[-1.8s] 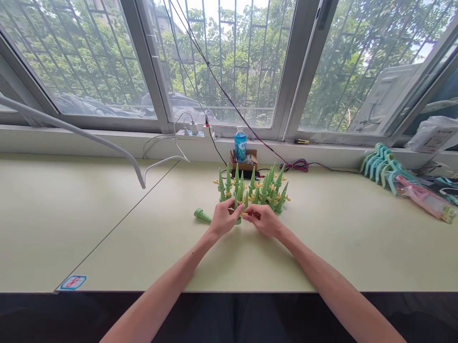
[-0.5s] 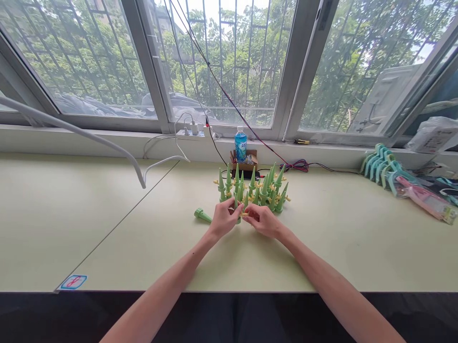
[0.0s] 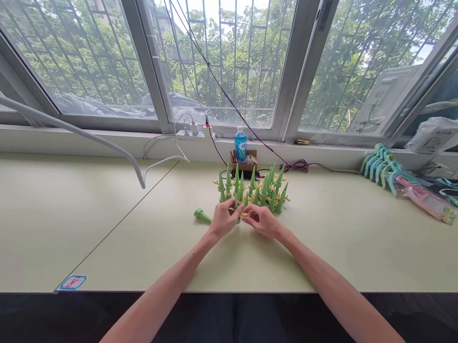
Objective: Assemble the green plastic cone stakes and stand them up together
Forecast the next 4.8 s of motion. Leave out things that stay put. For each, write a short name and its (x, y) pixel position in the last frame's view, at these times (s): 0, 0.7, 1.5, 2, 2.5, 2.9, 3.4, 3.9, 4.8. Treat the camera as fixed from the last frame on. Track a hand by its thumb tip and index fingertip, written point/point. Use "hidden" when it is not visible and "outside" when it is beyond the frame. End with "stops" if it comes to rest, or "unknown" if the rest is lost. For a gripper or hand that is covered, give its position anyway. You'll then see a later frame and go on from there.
green plastic cone stake: (238, 213) (238, 213) (238, 213) (237, 213) (237, 213) (237, 213) (237, 212) (237, 212) (230, 202)
small yellow valve screw: (244, 215) (245, 216) (244, 215) (245, 216) (244, 215) (245, 216) (244, 215) (244, 216) (238, 205)
left hand: (245, 205)/(240, 212) (245, 206)/(241, 212) (246, 207)/(241, 213) (245, 206)/(240, 213) (245, 207)/(241, 213) (245, 207)/(241, 213) (244, 206)/(240, 213) (245, 208)/(240, 214) (236, 202)/(234, 203)
right hand: (243, 219)/(245, 217) (244, 218)/(245, 218) (244, 216)/(248, 221) (244, 218)/(246, 218) (245, 215)/(250, 222) (245, 217)/(249, 220) (243, 218)/(246, 217) (244, 217)/(250, 221) (249, 214)/(256, 219)

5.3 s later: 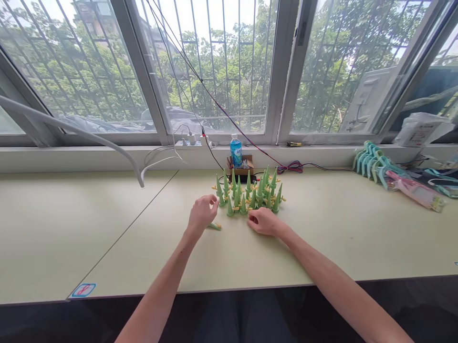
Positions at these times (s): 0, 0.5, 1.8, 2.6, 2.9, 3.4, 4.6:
green plastic cone stake: (213, 226) (212, 225) (244, 224) (234, 215) (234, 214) (235, 212) (239, 218)
left hand: (217, 201)/(218, 205) (204, 228)/(219, 220) (238, 225)/(244, 227) (236, 204)/(234, 213) (236, 203)/(237, 212) (239, 207)/(235, 209) (245, 213)/(242, 215)
right hand: (251, 222)/(255, 225) (243, 222)/(249, 225) (249, 223)/(248, 223) (246, 215)/(244, 219) (246, 215)/(242, 214) (246, 215)/(243, 214) (248, 211)/(247, 207)

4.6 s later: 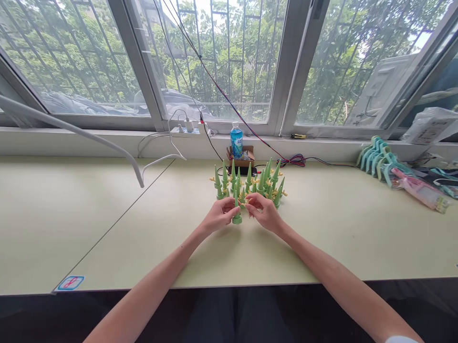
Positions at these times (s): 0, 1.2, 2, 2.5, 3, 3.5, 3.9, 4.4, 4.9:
left hand: (243, 207)/(240, 209) (242, 211)/(239, 205) (241, 213)/(243, 213) (241, 214)/(237, 214) (240, 217)/(240, 218) (241, 208)/(232, 216) (242, 209)/(231, 216) (243, 208)/(232, 217) (242, 213)/(234, 220)
right hand: (246, 206)/(246, 201) (249, 202)/(250, 207) (247, 206)/(249, 213) (251, 200)/(254, 208) (251, 200)/(255, 208) (247, 206)/(251, 213) (245, 210)/(249, 216) stops

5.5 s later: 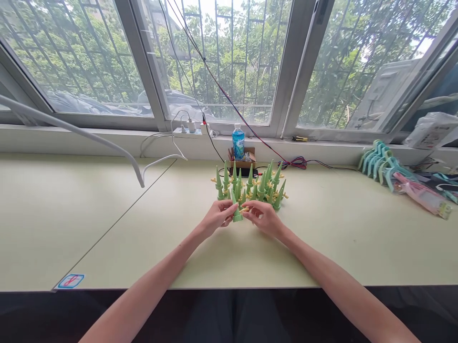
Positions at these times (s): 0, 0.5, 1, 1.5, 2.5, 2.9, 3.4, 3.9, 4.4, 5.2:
green plastic cone stake: (236, 210) (238, 212) (239, 213) (243, 210) (244, 205) (241, 206) (243, 210) (243, 208) (244, 204) (243, 212)
left hand: (239, 205)/(229, 215) (241, 208)/(230, 216) (241, 210)/(238, 215) (240, 203)/(236, 221) (240, 206)/(238, 210) (237, 200)/(240, 223) (241, 211)/(242, 217) (243, 215)/(248, 207) (239, 202)/(239, 214) (247, 217)/(240, 213)
right hand: (244, 214)/(242, 209) (244, 214)/(247, 221) (244, 211)/(248, 220) (248, 208)/(247, 212) (251, 205)/(251, 212) (248, 209)/(248, 214) (249, 209)/(250, 217) (249, 208)/(252, 217) (251, 205)/(252, 212) (249, 207)/(252, 216)

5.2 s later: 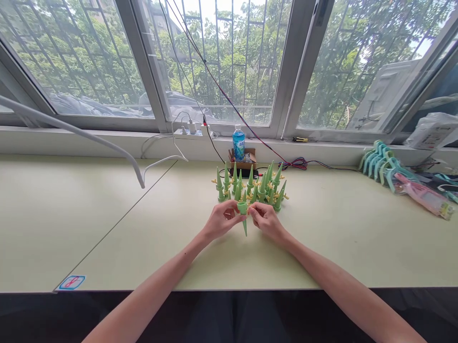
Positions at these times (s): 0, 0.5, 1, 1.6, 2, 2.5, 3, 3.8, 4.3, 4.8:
green plastic cone stake: (243, 213) (242, 208) (244, 204) (241, 210) (242, 212) (243, 207) (244, 205) (244, 215) (245, 205) (241, 213)
left hand: (247, 218)/(241, 214) (246, 215)/(241, 212) (237, 201)/(238, 215) (238, 202)/(242, 224) (242, 210)/(238, 221) (245, 217)/(245, 211) (240, 203)/(237, 217) (247, 217)/(243, 216) (245, 213)/(241, 214) (240, 204)/(243, 225)

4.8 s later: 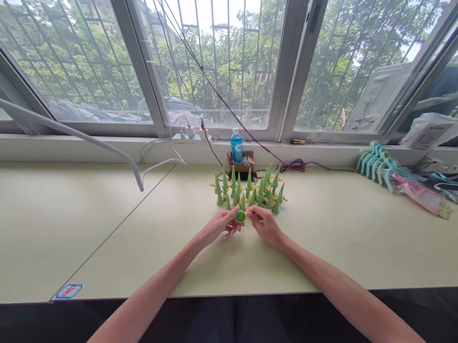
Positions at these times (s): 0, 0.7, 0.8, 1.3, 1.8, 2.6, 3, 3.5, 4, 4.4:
left hand: (239, 207)/(242, 229) (245, 223)/(238, 225) (245, 223)/(237, 224) (243, 222)/(243, 219) (242, 219)/(243, 212) (245, 219)/(240, 221) (245, 220)/(242, 213) (240, 207)/(239, 224) (245, 220)/(242, 223) (242, 222)/(248, 215)

